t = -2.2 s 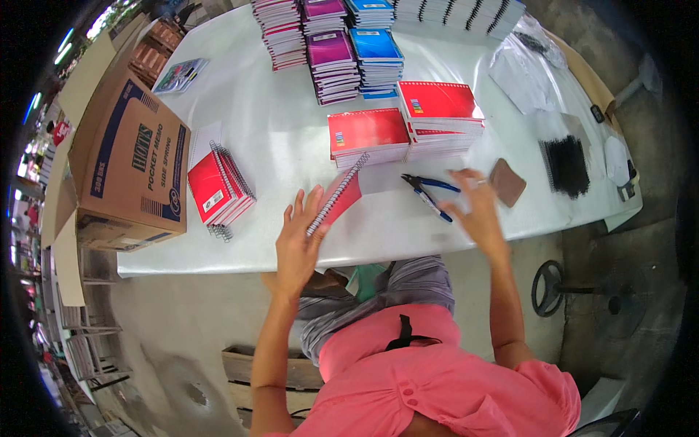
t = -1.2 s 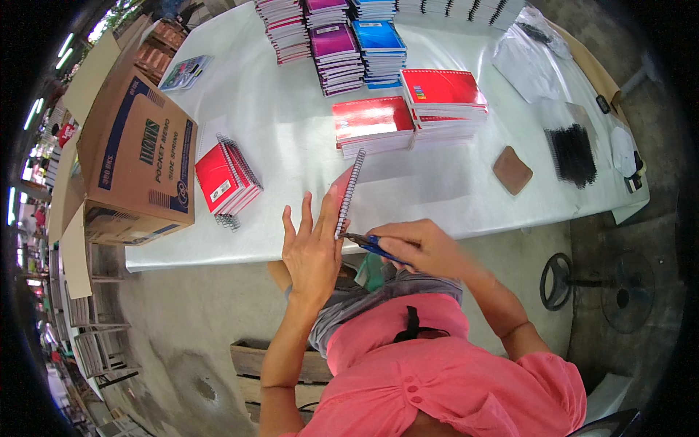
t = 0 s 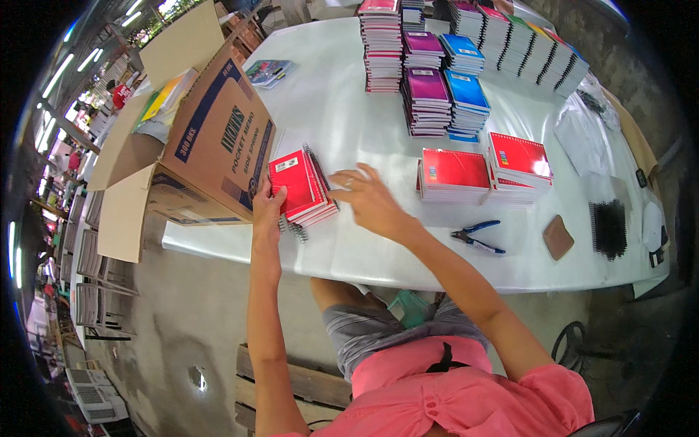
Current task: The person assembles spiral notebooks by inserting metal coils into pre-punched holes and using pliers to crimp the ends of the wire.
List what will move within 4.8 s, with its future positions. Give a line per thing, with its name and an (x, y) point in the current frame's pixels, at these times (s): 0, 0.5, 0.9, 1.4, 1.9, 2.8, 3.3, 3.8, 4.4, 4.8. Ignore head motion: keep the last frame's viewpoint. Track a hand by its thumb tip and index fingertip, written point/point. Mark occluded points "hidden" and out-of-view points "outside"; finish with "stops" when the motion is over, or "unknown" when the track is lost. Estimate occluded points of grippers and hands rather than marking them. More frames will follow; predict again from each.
red spiral notebook: (454, 168) (454, 169) (441, 183) (446, 181) (423, 257) (433, 259) (430, 260) stops
small bunch of black coils: hidden hidden hidden hidden hidden hidden hidden hidden (616, 232) (626, 204)
left hand: (288, 187)/(279, 173) (295, 182)/(265, 164) (391, 193)/(405, 200) (390, 198)/(410, 202) (417, 269)/(410, 227) (437, 258)/(448, 229) (426, 260)/(438, 232) (423, 255)/(427, 230) stops
right hand: (353, 203)/(334, 197) (456, 194)/(454, 169) (451, 207)/(448, 184) (454, 197)/(451, 182) (435, 266)/(437, 250) (599, 200)/(614, 204) (611, 214)/(625, 220) (597, 203)/(610, 203) (609, 235)/(617, 238) (621, 215)/(628, 211)

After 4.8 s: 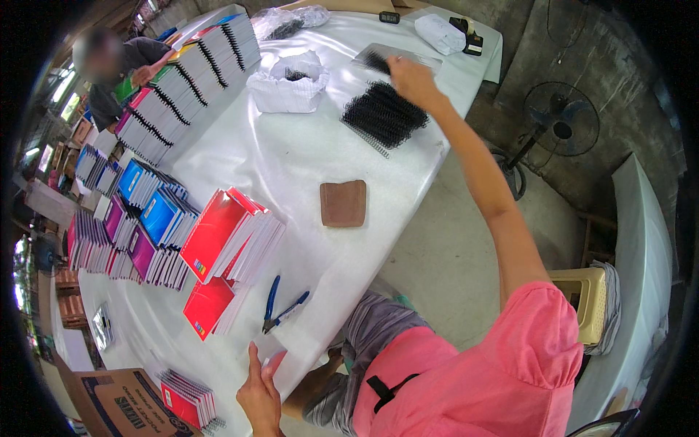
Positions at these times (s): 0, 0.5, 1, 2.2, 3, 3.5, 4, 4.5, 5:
brown square pad: (343, 203) (343, 203) (343, 203) (343, 203) (343, 203) (278, 331) (261, 340) (256, 347) (247, 352)
black spiral coil: hidden (353, 150) (287, 307) (286, 318) (309, 337) (302, 329) (293, 325) (285, 333) (272, 344)
left hand: (264, 367)/(250, 346) (273, 367)/(256, 342) (274, 356)/(251, 332) (278, 351)/(253, 327) (298, 362)/(282, 334) (282, 365)/(245, 338) (277, 357)/(242, 331) (275, 360)/(244, 339) (265, 362)/(208, 344)
right hand: (391, 78)/(392, 65) (355, 141)/(358, 141) (303, 308)/(280, 306) (280, 341)/(276, 329) (305, 283)/(293, 267) (294, 330)/(279, 324) (277, 337)/(267, 331) (267, 340)/(264, 332) (252, 344)/(256, 337)

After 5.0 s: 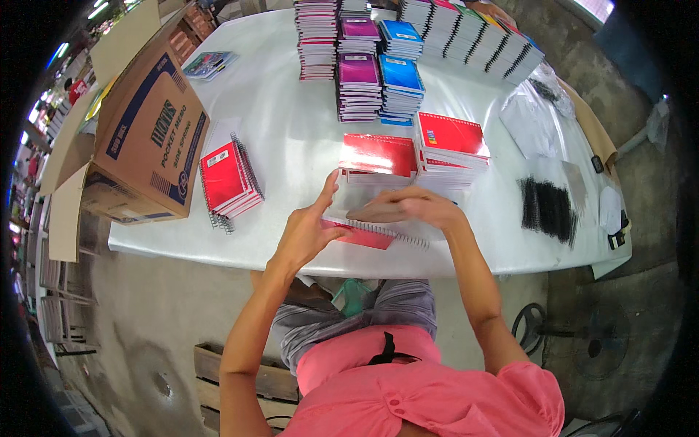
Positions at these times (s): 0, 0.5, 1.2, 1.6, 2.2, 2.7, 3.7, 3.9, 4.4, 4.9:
red spiral notebook: (358, 234) (360, 233) (365, 235) (351, 243) (333, 217) (335, 214) (222, 166) (223, 164) (225, 171) (225, 171)
red spiral notebook: (377, 154) (377, 154) (377, 154) (377, 154) (377, 154) (377, 154) (377, 154) (377, 154) (371, 153) (351, 229)
blue-handled pliers: (442, 208) (442, 208) (442, 208) (442, 208) (394, 247) (361, 255) (430, 208) (443, 207) (442, 202) (446, 202)
brown square pad: (375, 213) (366, 212) (502, 204) stops
black spiral coil: (382, 231) (369, 226) (369, 229) (351, 234) (344, 220) (345, 217) (244, 154) (245, 155) hidden hidden
left hand: (350, 234)/(338, 171) (352, 234)/(327, 174) (349, 242)/(356, 212) (340, 239)/(348, 215) (340, 246)/(328, 211) (343, 242)/(331, 211) (264, 180)/(237, 165) (265, 181)/(238, 161) (350, 152)/(335, 148) (324, 234)/(319, 197)
right hand: (391, 213)/(372, 213) (381, 208)/(367, 205) (492, 212)/(497, 197) (370, 235)/(367, 226) (396, 260)/(393, 234) (368, 270)/(363, 244) (430, 219)/(432, 197) (443, 218)/(446, 197) (443, 221)/(445, 202) (378, 231)/(377, 219)

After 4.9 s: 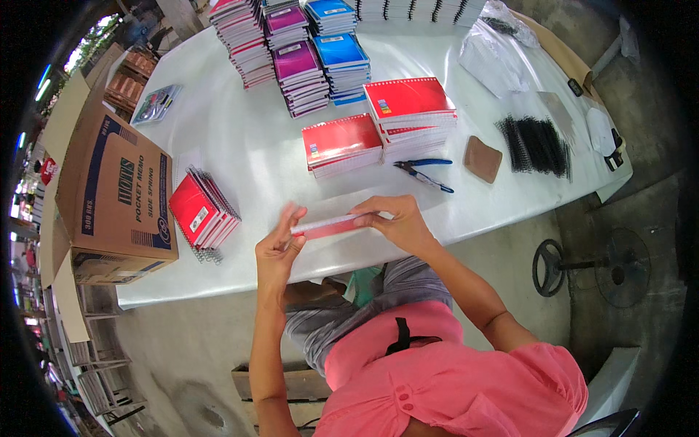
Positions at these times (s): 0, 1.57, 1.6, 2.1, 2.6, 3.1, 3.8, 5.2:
red spiral notebook: (328, 227) (341, 234) (341, 234) (336, 231) (334, 231) (332, 230) (338, 248) (337, 226)
brown square pad: (482, 160) (482, 160) (482, 160) (482, 160) (482, 160) (482, 160) (481, 157) (357, 215)
black spiral coil: hidden (502, 130) (496, 126) (399, 209) (401, 206) (395, 205) (394, 255) (387, 224)
left hand: (305, 239)/(289, 204) (347, 232)/(346, 195) (347, 231)/(344, 194) (363, 229)/(359, 193) (359, 225)/(355, 191) (358, 223)/(354, 189) (377, 260)/(384, 219) (347, 234)/(338, 175)
right hand: (356, 221)/(352, 208) (496, 117)/(495, 113) (490, 117)/(487, 112) (380, 218)/(372, 210) (379, 219)/(374, 209) (377, 221)/(377, 212) (477, 176)/(474, 153) (384, 213)/(353, 202)

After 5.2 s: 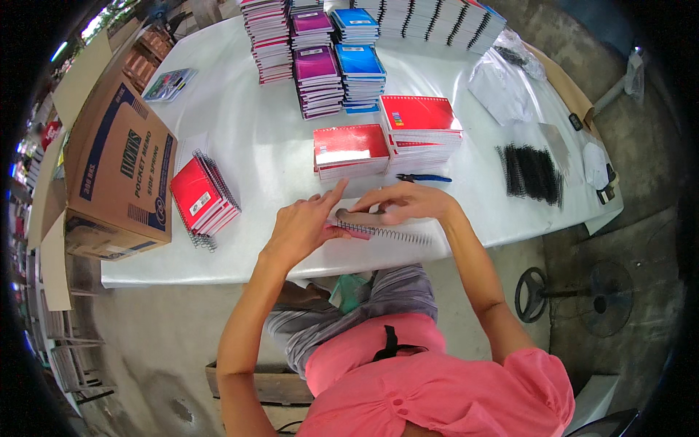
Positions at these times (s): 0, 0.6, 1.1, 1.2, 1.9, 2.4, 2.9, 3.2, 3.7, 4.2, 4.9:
red spiral notebook: (336, 229) (336, 233) (339, 234) (339, 233) (308, 203) (319, 212) (323, 208) (307, 210) (181, 165) (187, 179) (200, 188)
blue-handled pliers: (419, 179) (419, 179) (419, 179) (419, 179) (419, 179) (366, 240) (347, 250) (344, 258) (405, 202) (413, 197) (413, 197)
brown square pad: (363, 217) (358, 209) (346, 218) (342, 211) (486, 169) (486, 180) stops
black spiral coil: (384, 233) (370, 234) (354, 232) (350, 229) (312, 199) (327, 212) (328, 208) (321, 212) (186, 162) hidden hidden
left hand: (345, 238)/(343, 180) (333, 232)/(296, 173) (328, 234)/(310, 182) (327, 235)/(310, 183) (312, 217)/(309, 187) (328, 238)/(313, 204) (320, 240)/(311, 201) (302, 248)/(305, 201) (183, 193)/(171, 158) (129, 197)/(138, 165) (181, 188)/(169, 175)
right hand: (386, 219)/(355, 207) (375, 220)/(348, 207) (360, 216)/(337, 205) (353, 219)/(335, 208) (466, 185)/(472, 173) (371, 253)/(365, 226) (356, 265)/(348, 238) (353, 265)/(344, 263) (406, 212)/(407, 192) (205, 190)/(189, 167) (358, 167)/(345, 146)

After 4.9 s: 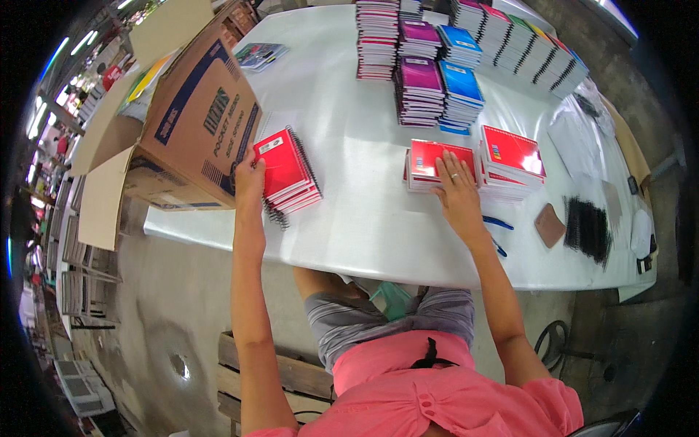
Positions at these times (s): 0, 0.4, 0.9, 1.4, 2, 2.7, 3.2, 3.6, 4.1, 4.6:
red spiral notebook: (441, 162) (440, 167) (407, 217) (420, 245) (429, 249) (427, 248) (426, 245) (420, 245) (422, 251) (411, 263)
brown square pad: (549, 226) (549, 226) (549, 226) (549, 226) (549, 226) (549, 226) (549, 226) (549, 226) (545, 220) (489, 246)
black spiral coil: hidden hidden hidden hidden (566, 218) (523, 231) (473, 248) (485, 252) (475, 264) (462, 276)
left hand: (262, 158)/(251, 142) (389, 194)/(367, 165) (385, 198)/(400, 196) (411, 251)/(384, 196) (429, 250)/(445, 220) (432, 247)/(444, 215) (437, 249)/(446, 216) (442, 253)/(455, 223) (439, 270)/(453, 241) (411, 264)/(424, 227)
right hand: (445, 185)/(438, 161) (447, 190)/(436, 167) (415, 237)/(412, 218) (420, 256)/(424, 241) (564, 199)/(572, 201) (503, 226)/(502, 213) (459, 257)/(453, 247) (461, 249)/(459, 240) (540, 234)/(547, 217) (491, 262)/(474, 234)

